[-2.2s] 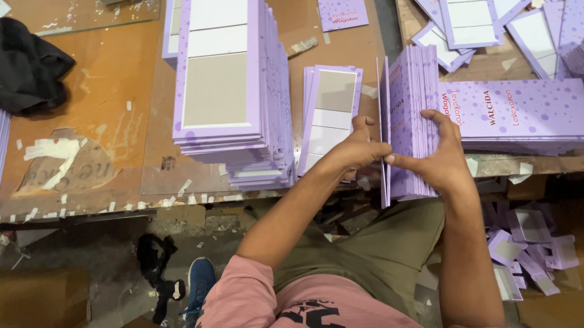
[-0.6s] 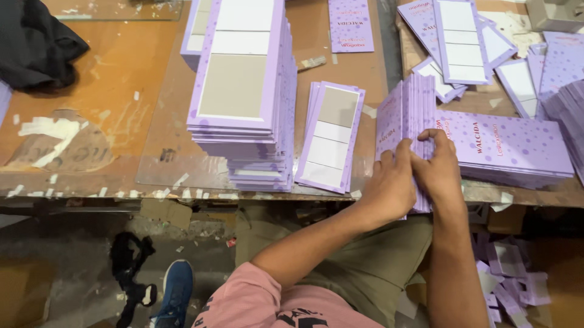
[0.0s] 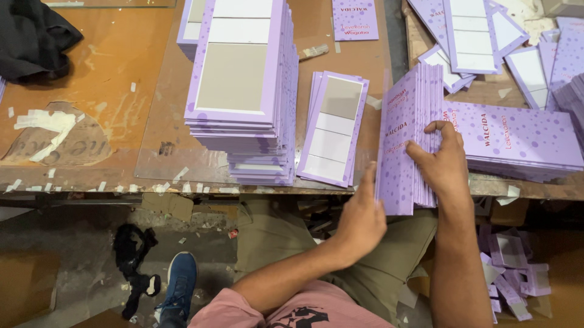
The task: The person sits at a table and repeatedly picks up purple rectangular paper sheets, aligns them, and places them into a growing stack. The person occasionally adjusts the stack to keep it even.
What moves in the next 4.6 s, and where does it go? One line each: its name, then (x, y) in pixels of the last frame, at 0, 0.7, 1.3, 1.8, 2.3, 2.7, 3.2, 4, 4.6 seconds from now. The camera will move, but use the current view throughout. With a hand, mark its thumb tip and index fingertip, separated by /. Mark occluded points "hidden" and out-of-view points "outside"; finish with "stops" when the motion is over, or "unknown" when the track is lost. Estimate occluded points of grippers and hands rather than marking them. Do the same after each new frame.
thick bundle of purple printed cards: (412, 137) (409, 141) (416, 172) (415, 147) (411, 136) (406, 137) (412, 137) (414, 143) (411, 143)
thin stack of purple cards with white panels: (334, 129) (334, 129) (334, 129) (334, 129) (334, 129) (326, 129) (346, 136) (363, 137) (344, 130)
purple card with white panels: (381, 137) (344, 128) (423, 162) (376, 135) (338, 129) hidden hidden hidden hidden
left hand: (379, 202)/(369, 161) (317, 181)/(314, 170) (458, 116)/(393, 116) (436, 42)/(409, 52) (373, 63)/(353, 39) (353, 118)/(314, 86) (370, 130)/(324, 105) (366, 115)/(352, 103) (349, 115)/(343, 104)

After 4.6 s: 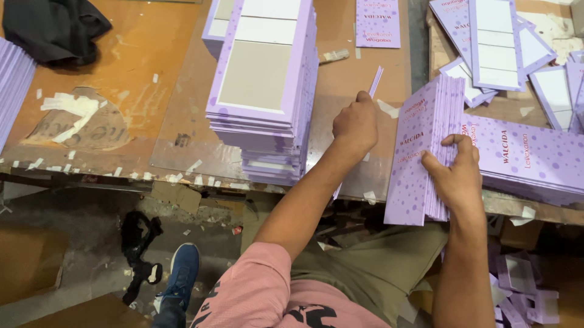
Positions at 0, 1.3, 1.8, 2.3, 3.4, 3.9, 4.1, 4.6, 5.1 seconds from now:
thin stack of purple cards with white panels: (360, 130) (407, 111) (389, 84) (388, 86) (349, 130) stops
left hand: (365, 116)/(360, 105) (363, 136)/(360, 131) (349, 134)/(348, 127) (346, 135)/(346, 126) (382, 151)/(349, 120) (377, 152)/(345, 115) (377, 153)/(344, 117) (375, 152)/(342, 117) (426, 186)/(402, 136)

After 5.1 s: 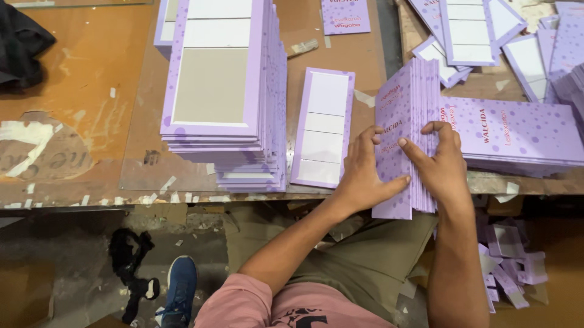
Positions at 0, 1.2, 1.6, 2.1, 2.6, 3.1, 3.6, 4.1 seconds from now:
left hand: (405, 178)/(375, 128) (392, 172)/(370, 137) (389, 173)/(372, 138) (393, 177)/(376, 141) (397, 168)/(377, 133) (401, 169)/(380, 139) (402, 172)/(383, 147) (414, 178)/(395, 136)
right hand: (402, 143)/(426, 133) (396, 144)/(422, 130) (397, 150)/(422, 132) (403, 152)/(424, 134) (408, 144)/(422, 125) (408, 148)/(418, 126) (411, 155)/(425, 134) (412, 154)/(426, 133)

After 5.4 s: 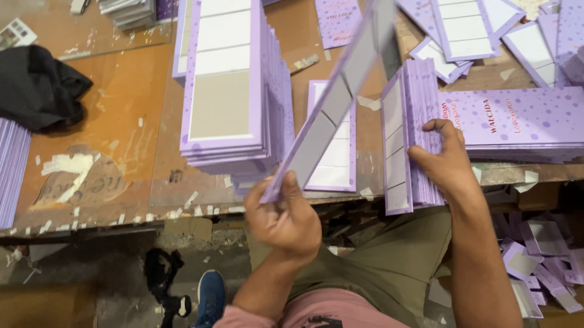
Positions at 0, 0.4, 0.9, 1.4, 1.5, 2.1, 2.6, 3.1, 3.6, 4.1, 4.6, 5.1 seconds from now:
thin stack of purple cards with white panels: (334, 138) (334, 138) (334, 138) (334, 138) (334, 138) (334, 138) (334, 138) (327, 132) (328, 133) (354, 138) (355, 135) (372, 94)
purple card with white panels: (330, 102) (341, 123) (353, 128) (330, 136) (330, 136) (330, 136) hidden hidden hidden hidden hidden hidden
purple card with white panels: (395, 141) (396, 143) (397, 141) (396, 143) (395, 142) (377, 120) (329, 124) (326, 130) hidden hidden hidden hidden
left hand: (292, 178)/(275, 171) (375, 107)/(323, 96) (405, 64)/(379, 64) (397, 84)/(381, 65) (406, 114)/(386, 81) (378, 203)/(366, 164) (345, 158)/(337, 133) (360, 167)/(344, 145) (344, 124)/(305, 96) (368, 130)/(326, 117) (350, 115)/(327, 116) (366, 97)/(352, 86)
right hand: (413, 151)/(426, 130) (414, 150)/(427, 130) (414, 150)/(427, 129) (411, 152)/(427, 130) (409, 152)/(427, 129) (405, 160)/(427, 128) stops

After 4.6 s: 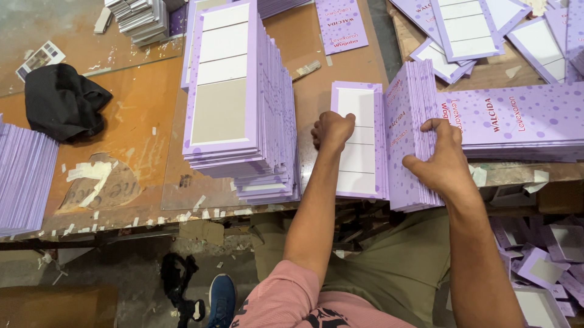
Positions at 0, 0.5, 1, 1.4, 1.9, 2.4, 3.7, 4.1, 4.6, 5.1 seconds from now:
thin stack of purple cards with white panels: (358, 139) (370, 97) (369, 97) (327, 101) (376, 105) (345, 91) (323, 129) stops
left hand: (352, 119)/(330, 121) (363, 101)/(350, 91) (349, 110)/(339, 110) (321, 87)/(308, 91) (343, 117)/(333, 113) (328, 118)/(321, 111) (354, 133)/(320, 102) (357, 130)/(320, 104) (406, 142)/(370, 100) (400, 135)/(373, 115)
right hand: (408, 161)/(426, 128) (408, 161)/(427, 128) (406, 163)/(424, 130) (407, 161)/(427, 129) (406, 162)/(424, 131) (405, 163)/(424, 130) (404, 165)/(422, 133) (405, 164)/(423, 132) (400, 166)/(423, 138) (406, 155)/(421, 142)

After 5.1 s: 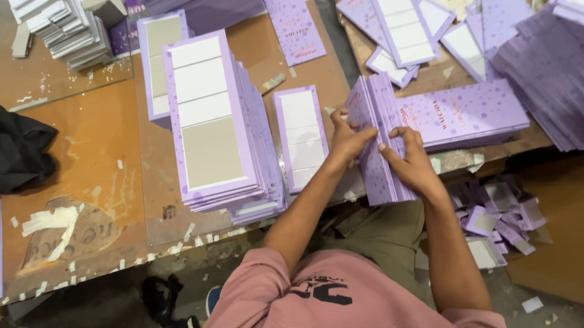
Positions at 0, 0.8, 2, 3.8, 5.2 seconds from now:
purple card with white panels: hidden hidden (364, 136) (323, 117) (301, 136)
left hand: (373, 131)/(345, 112) (369, 130)/(344, 114) (367, 140)/(341, 121) (330, 72)/(315, 79) (370, 122)/(348, 98)
right hand: (383, 150)/(392, 136) (380, 145)/(394, 130) (369, 147)/(391, 133) (379, 149)/(394, 134) (382, 139)/(391, 133)

